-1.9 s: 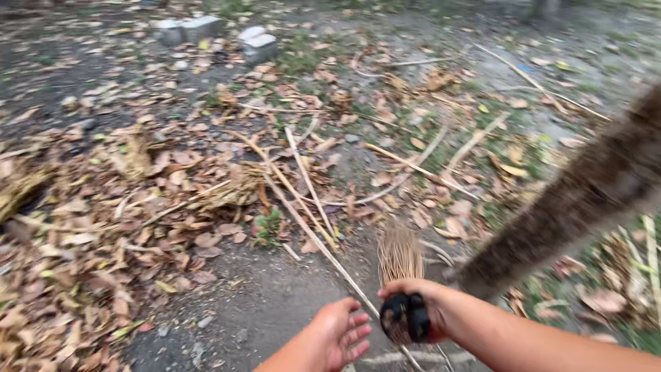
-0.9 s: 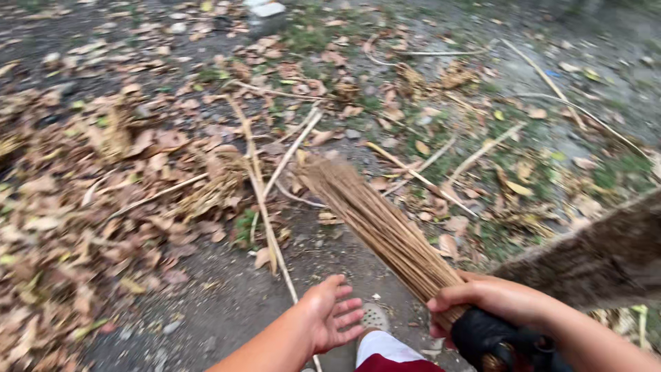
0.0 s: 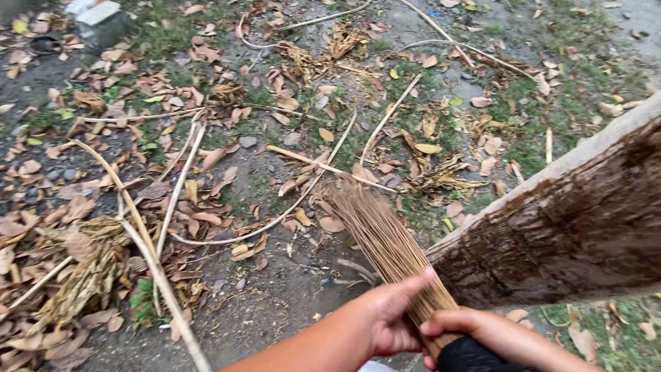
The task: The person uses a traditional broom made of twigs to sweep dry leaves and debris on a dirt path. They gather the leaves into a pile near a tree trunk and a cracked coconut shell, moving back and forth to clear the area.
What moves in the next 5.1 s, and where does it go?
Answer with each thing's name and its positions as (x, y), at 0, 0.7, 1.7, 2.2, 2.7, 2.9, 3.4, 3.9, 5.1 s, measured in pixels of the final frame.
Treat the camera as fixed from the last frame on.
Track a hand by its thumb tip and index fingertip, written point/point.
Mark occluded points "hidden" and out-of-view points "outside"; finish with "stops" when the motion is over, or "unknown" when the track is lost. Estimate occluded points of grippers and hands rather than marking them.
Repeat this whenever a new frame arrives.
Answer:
twig broom with black wrapped handle: (408, 269) (275, 302) (85, 319) (211, 354) (38, 359) (183, 364) outside outside outside
long straight pale stick: (165, 289) (165, 289) outside outside stops
bent yellowish stick: (126, 198) (126, 198) outside outside stops
slender whitish stick: (178, 191) (185, 212) outside outside stops
long curved pale stalk: (289, 210) (289, 210) (289, 210) (180, 266) (160, 236) stops
pile of dry leaves: (57, 269) (57, 269) outside outside outside outside outside outside outside
left hand: (430, 282)/(443, 306) (321, 312)/(329, 311) (153, 336)/(176, 326) (245, 364)/outside (93, 362)/(126, 345) (210, 367)/(236, 369) outside outside outside
right hand: (429, 327)/(429, 348) outside/(314, 332) outside/(148, 344) outside outside outside outside outside outside

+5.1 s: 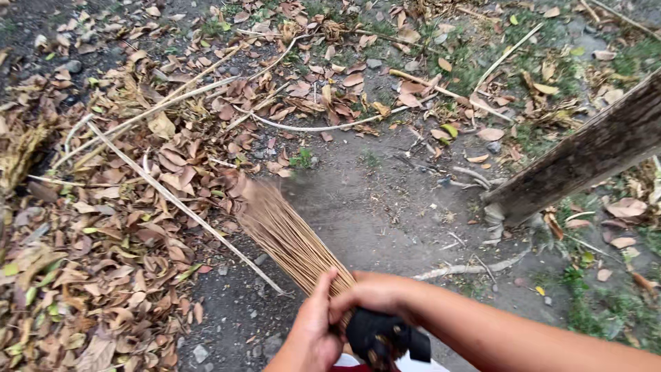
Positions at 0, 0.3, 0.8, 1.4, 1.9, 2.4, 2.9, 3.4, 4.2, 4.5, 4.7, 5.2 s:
twig broom with black wrapped handle: (315, 269) (345, 225) (341, 212) (339, 193) (295, 183) (467, 172) (513, 171) (494, 135) (393, 121) (404, 91) (450, 109) (416, 139)
pile of dry leaves: (108, 212) (107, 203) (128, 178) (114, 162) (102, 173) (141, 207) stops
left hand: (332, 272)/(351, 277) (363, 228)/(384, 240) (377, 219)/(396, 224) (363, 207)/(377, 212) (341, 196)/(360, 205) (402, 209)/(401, 217) (457, 173)/(455, 182) (439, 164)/(437, 171) (386, 138)/(392, 164) (418, 99)/(441, 116) (452, 115)/(468, 121) (420, 126)/(423, 141)
right hand: (333, 316)/(331, 316) (362, 274)/(358, 269) (401, 263)/(387, 248) (377, 244)/(368, 225) (352, 230)/(338, 216) (458, 193)/(457, 202) (567, 212)/(554, 214) (498, 147)/(495, 159) (402, 143)/(399, 147) (448, 103)/(434, 114) (456, 116)/(456, 135) (470, 135)/(469, 160)

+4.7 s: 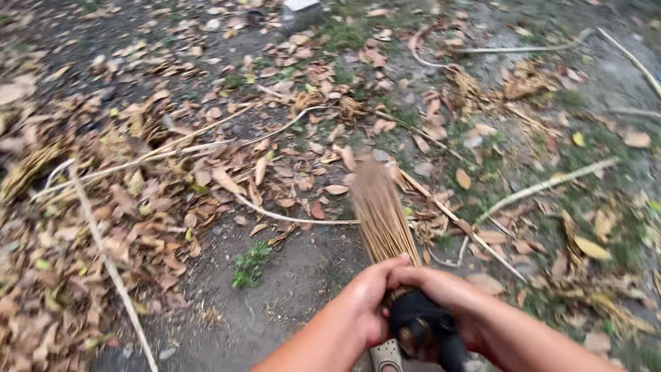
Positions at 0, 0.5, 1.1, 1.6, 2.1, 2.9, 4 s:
twig broom with black wrapped handle: (395, 253) (265, 335) outside outside outside outside outside
left hand: (406, 255)/(422, 271) (285, 311)/(308, 316) outside outside outside outside outside
right hand: (386, 274)/(383, 298) (334, 358)/outside outside outside outside (203, 361)/(231, 358) outside

